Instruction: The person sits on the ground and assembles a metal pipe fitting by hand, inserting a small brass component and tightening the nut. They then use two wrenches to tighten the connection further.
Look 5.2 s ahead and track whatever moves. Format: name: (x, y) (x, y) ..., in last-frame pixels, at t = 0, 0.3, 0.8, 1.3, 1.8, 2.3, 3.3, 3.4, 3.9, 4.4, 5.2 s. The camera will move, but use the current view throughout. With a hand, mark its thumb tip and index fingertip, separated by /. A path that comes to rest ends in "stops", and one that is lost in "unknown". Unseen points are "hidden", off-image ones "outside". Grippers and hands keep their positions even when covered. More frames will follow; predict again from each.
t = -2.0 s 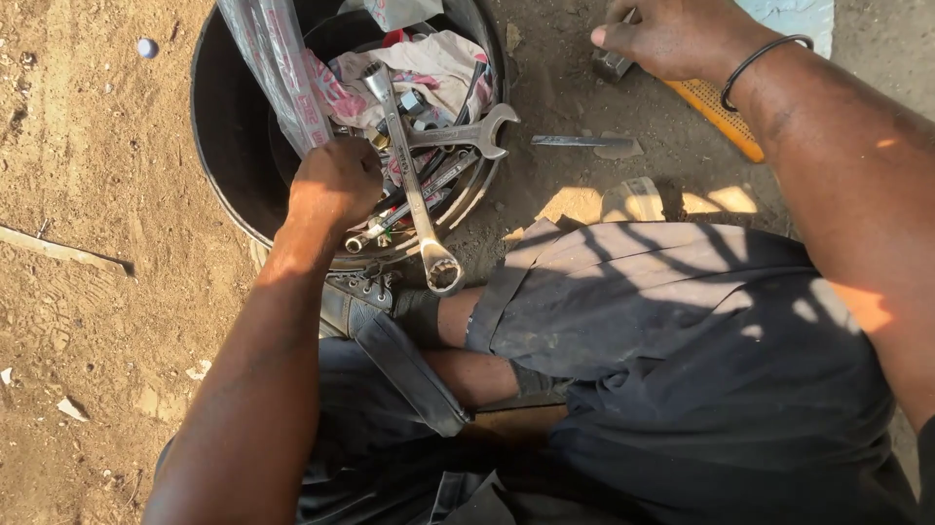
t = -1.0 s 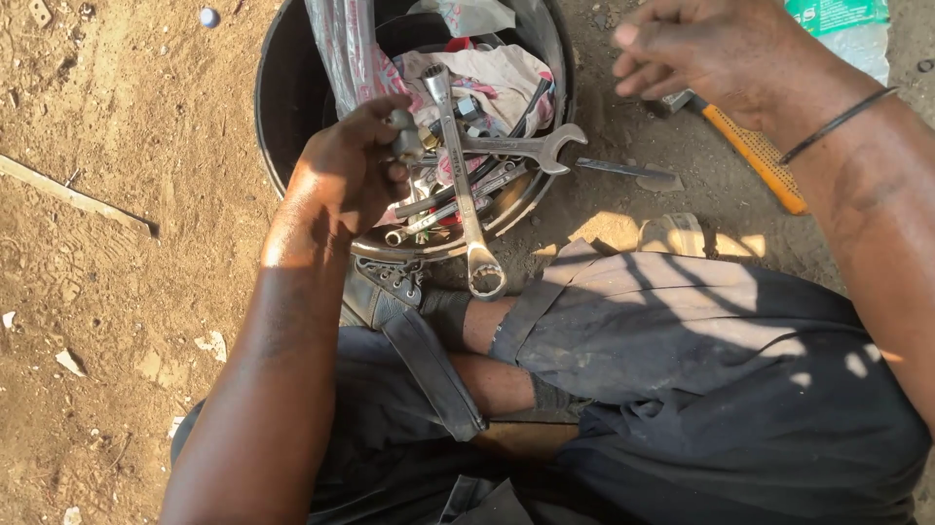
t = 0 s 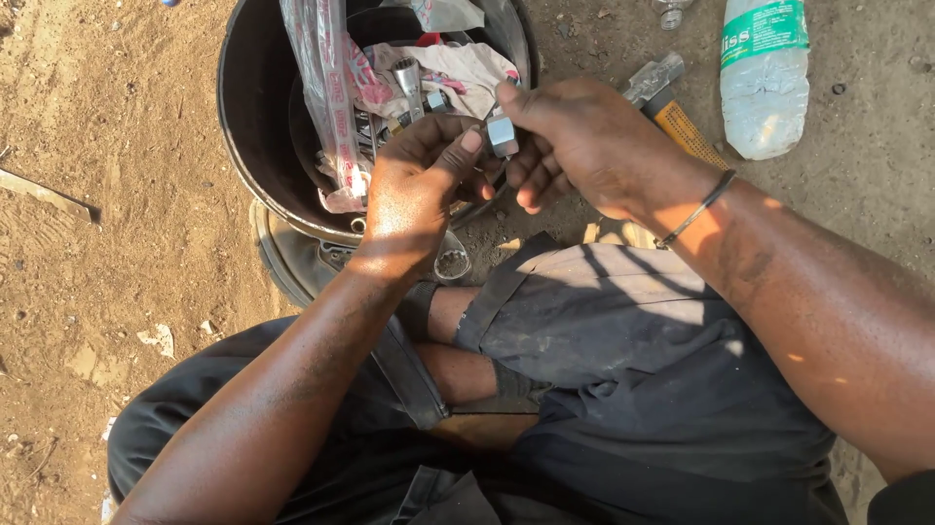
threaded steel pipe fitting: (479, 139) (474, 135) (470, 140) (477, 144) (481, 138) (489, 136) (492, 136) (489, 134) hidden hidden (445, 181)
silver hex nut: (503, 136) (498, 132) (493, 138) (499, 141) (506, 134) (509, 131) (516, 137) (521, 137) (528, 135) (505, 138) (484, 139)
left hand: (476, 135)/(488, 137) (469, 129)/(479, 128) (463, 131)/(476, 134) (468, 138)/(479, 139) (470, 126)/(483, 138) (481, 122)/(494, 139) (462, 110)/(486, 143) (457, 109)/(484, 137) (492, 139)/(498, 134) (503, 149)/(497, 147) (468, 135)/(474, 140)
right hand: (499, 94)/(512, 149) (498, 95)/(501, 147) (479, 121)/(484, 133) (487, 110)/(505, 136) (497, 105)/(507, 150) (499, 113)/(500, 130) (525, 128)/(506, 118) (536, 119)/(509, 116) (540, 106)/(507, 121) (517, 100)/(503, 113) (488, 110)/(482, 147)

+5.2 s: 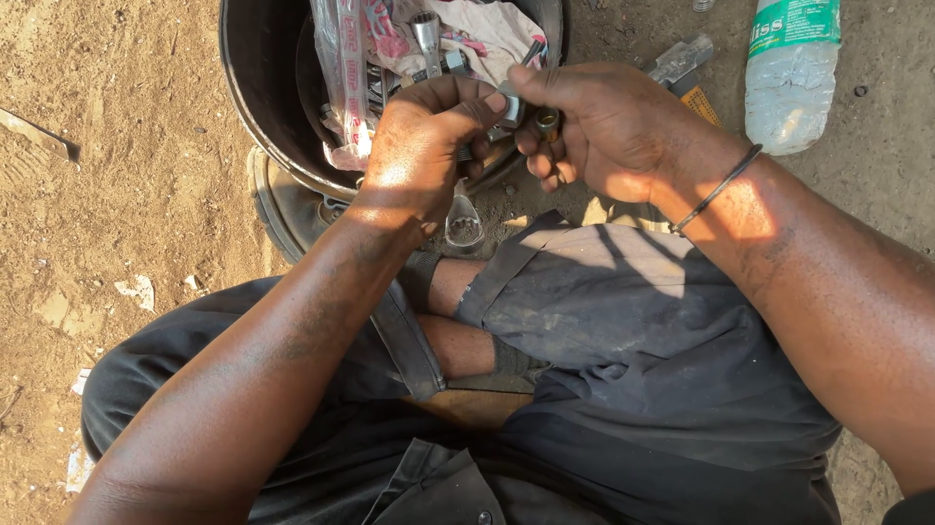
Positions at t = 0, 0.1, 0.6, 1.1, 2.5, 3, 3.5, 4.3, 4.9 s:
threaded steel pipe fitting: (465, 149) (469, 150) hidden hidden (511, 120) outside hidden hidden hidden
silver hex nut: (510, 106) (515, 111) (560, 107) (609, 82) outside outside outside outside outside
small brass insert: (548, 121) (554, 124) (598, 109) (643, 85) (622, 62) (669, 27) outside outside hidden
small steel ferrule ring: (546, 127) (555, 133) (602, 110) (642, 91) (620, 63) (680, 34) outside outside outside
left hand: (493, 101)/(499, 108) (489, 105)/(498, 107) (496, 112)/(508, 103) (516, 120)/(522, 119) (522, 110)/(527, 89) outside outside outside outside
right hand: (519, 73)/(507, 115) (518, 85)/(509, 113) (560, 92)/(568, 116) (610, 67)/(618, 84) outside outside outside outside outside

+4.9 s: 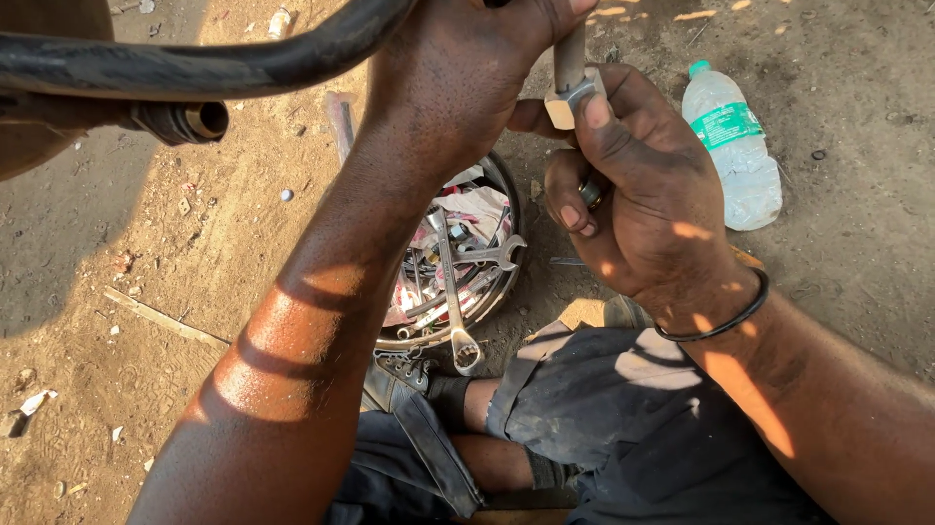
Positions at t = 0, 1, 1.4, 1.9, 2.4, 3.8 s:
silver hex nut: (576, 99) (608, 82) (594, 73) (577, 62) (578, 85) hidden
small steel ferrule ring: (590, 191) (608, 182) (605, 190) (589, 152) (578, 137) (546, 143)
bent grey metal pipe: (570, 51) (595, 121) (589, 107) (550, 102) (552, 120) hidden
left hand: (573, 7)/(571, 10) (612, 33)/(595, 61) (614, 57)/(599, 54) (555, 63)/(569, 49) (569, 57)/(557, 108) (559, 95)/(555, 85)
right hand: (603, 92)/(565, 82) (668, 72)/(590, 116) (672, 52)/(596, 123) (602, 130)/(567, 114) (597, 91)/(574, 125) (579, 132)/(552, 151)

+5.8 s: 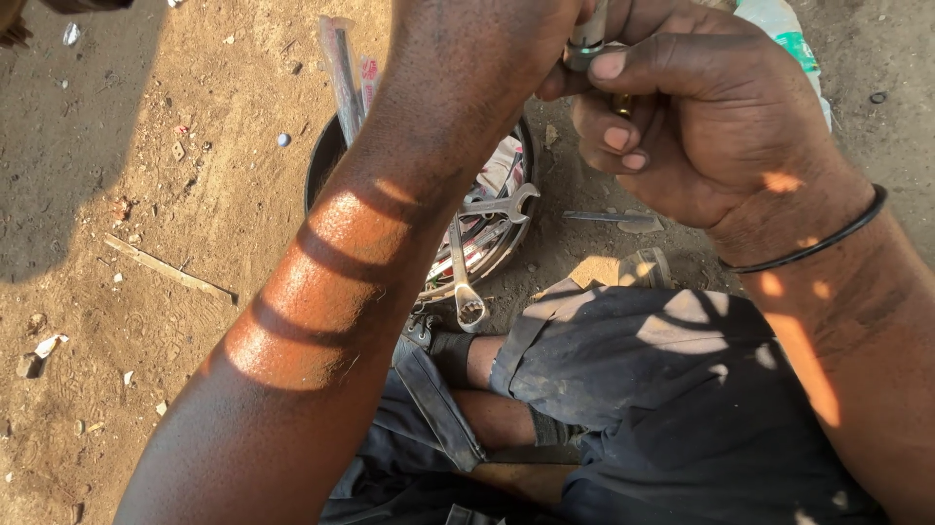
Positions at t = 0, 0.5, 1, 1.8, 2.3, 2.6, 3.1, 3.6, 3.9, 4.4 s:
threaded steel pipe fitting: hidden hidden hidden hidden hidden hidden hidden outside (667, 8) (659, 66)
small brass insert: (622, 104) hidden hidden hidden (677, 70) (700, 80) (739, 99) (778, 117) (799, 104) hidden
small steel ferrule ring: (584, 55) (596, 39) outside outside hidden hidden hidden (719, 50) (782, 59) (751, 93)
bent grey metal pipe: hidden outside outside outside outside outside outside outside (765, 16) (732, 58)
right hand: (621, 58)/(589, 57) (615, 42)/(607, 35) outside outside/(682, 17) outside/(663, 16) outside/(639, 48) outside/(637, 62) (702, 65)/(742, 56) (750, 84)/(774, 51) (739, 112)/(730, 90)

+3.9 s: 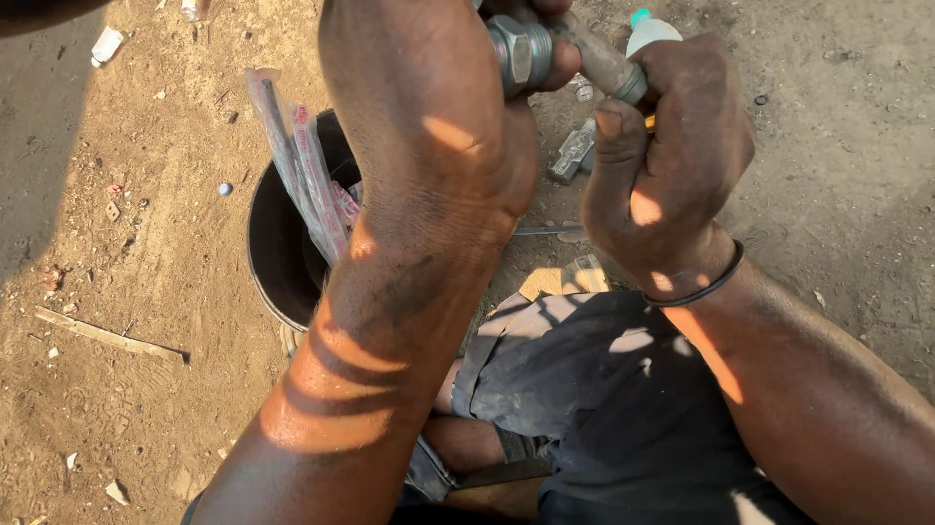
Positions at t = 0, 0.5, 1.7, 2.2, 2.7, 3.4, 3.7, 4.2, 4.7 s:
threaded steel pipe fitting: (517, 54) (515, 104) (477, 73) (498, 101) (487, 130) (456, 89) (460, 73) (470, 61) (484, 56)
silver hex nut: hidden (476, 37) hidden (461, 49) (450, 76) hidden hidden hidden hidden
small brass insert: (650, 122) hidden hidden (619, 161) (602, 149) (580, 133) (568, 125) (555, 122) (579, 103)
small steel ferrule ring: (630, 86) (612, 116) (554, 121) (593, 128) (593, 141) (532, 130) (533, 114) (544, 101) (566, 89)
bent grey metal pipe: (596, 55) (571, 93) (534, 89) (563, 102) (553, 120) (511, 99) (512, 82) (527, 72) (549, 64)
left hand: outside outside/(501, 48) outside/(503, 28) outside/(486, 63) (425, 37)/(474, 85) outside/(466, 31) outside/(459, 17) outside/(469, 20) outside/(470, 47)
right hand: (604, 110)/(627, 79) (598, 135)/(601, 114) (595, 101)/(577, 103) (562, 148)/(597, 132) (565, 159)/(589, 163) (591, 123)/(563, 108) (596, 84)/(563, 111) (584, 104)/(574, 118) (616, 94)/(589, 98)

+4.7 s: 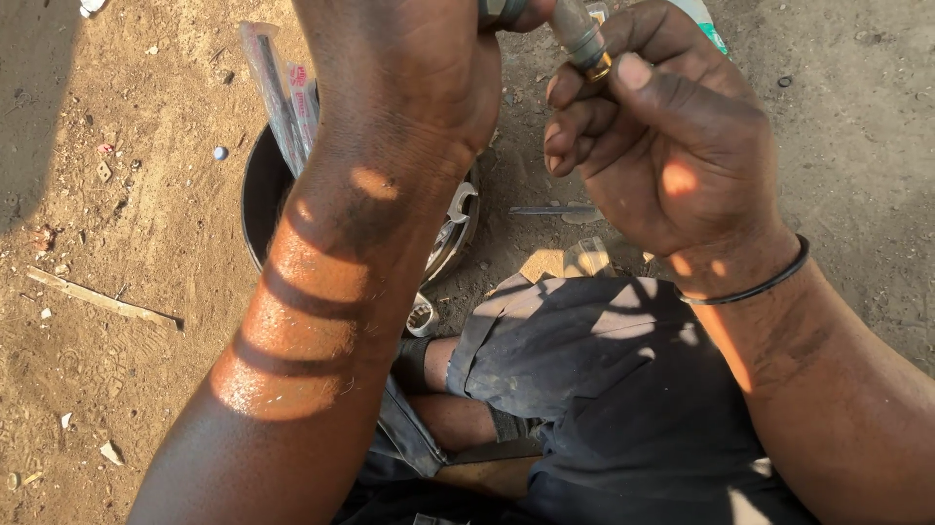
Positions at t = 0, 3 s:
threaded steel pipe fitting: (498, 9) (508, 96)
bent grey metal pipe: (570, 20) (509, 18)
right hand: (641, 58)/(610, 62) (541, 82)/(515, 64)

